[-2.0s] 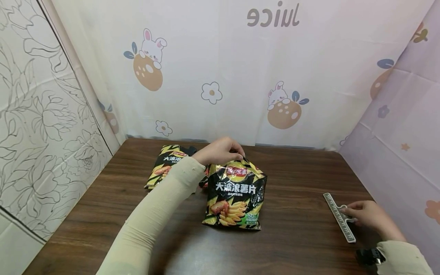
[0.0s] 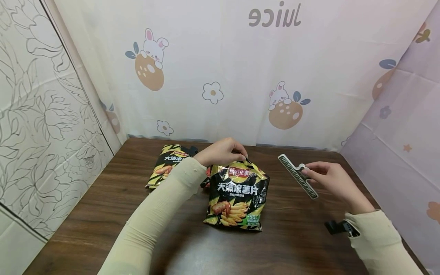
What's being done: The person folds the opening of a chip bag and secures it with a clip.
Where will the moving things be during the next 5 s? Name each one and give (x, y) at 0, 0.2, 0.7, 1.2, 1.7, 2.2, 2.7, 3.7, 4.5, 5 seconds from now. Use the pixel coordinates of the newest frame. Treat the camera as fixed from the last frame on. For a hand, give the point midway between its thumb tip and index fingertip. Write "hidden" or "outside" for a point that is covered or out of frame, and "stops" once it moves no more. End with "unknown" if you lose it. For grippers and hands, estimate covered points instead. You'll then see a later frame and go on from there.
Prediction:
long white piano-key patterned clip: (298, 176) (293, 172) (279, 166) (271, 166) (266, 167) (265, 167) (265, 169) (261, 173) (258, 171) (257, 170)
left hand: (253, 159) (253, 160) (253, 160) (253, 159) (252, 158) (251, 158) (251, 157) (252, 156) (253, 156) (248, 152)
right hand: (311, 171) (305, 167) (291, 161) (282, 161) (277, 162) (278, 163) (277, 165) (271, 167) (267, 164) (266, 162)

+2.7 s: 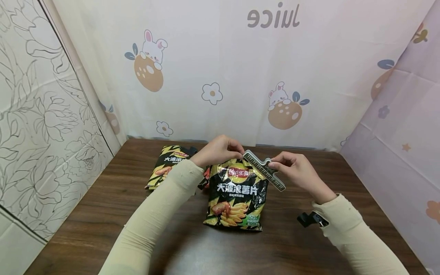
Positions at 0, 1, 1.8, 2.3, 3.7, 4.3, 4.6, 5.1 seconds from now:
left hand: (251, 158) (252, 156) (253, 156) (248, 152) (226, 173) (227, 185) stops
right hand: (277, 165) (271, 167) (266, 164) (266, 163) (265, 162) (265, 161) stops

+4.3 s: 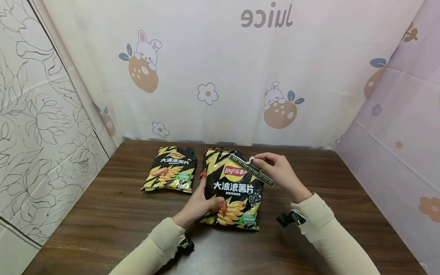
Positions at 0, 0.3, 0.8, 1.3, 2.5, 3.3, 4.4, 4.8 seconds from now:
large black and yellow Lay's chip bag: (232, 190) (233, 190) (233, 190) (233, 190) (235, 190) (245, 188) (261, 185) (270, 183)
long white piano-key patterned clip: (252, 169) (252, 168) (253, 169) (253, 169) (255, 169) (264, 166) (281, 164) (290, 163)
left hand: (223, 185) (222, 185) (221, 186) (222, 185) (226, 185) (233, 185) (248, 183) (256, 186)
right hand: (260, 160) (260, 160) (264, 159) (277, 164) unknown

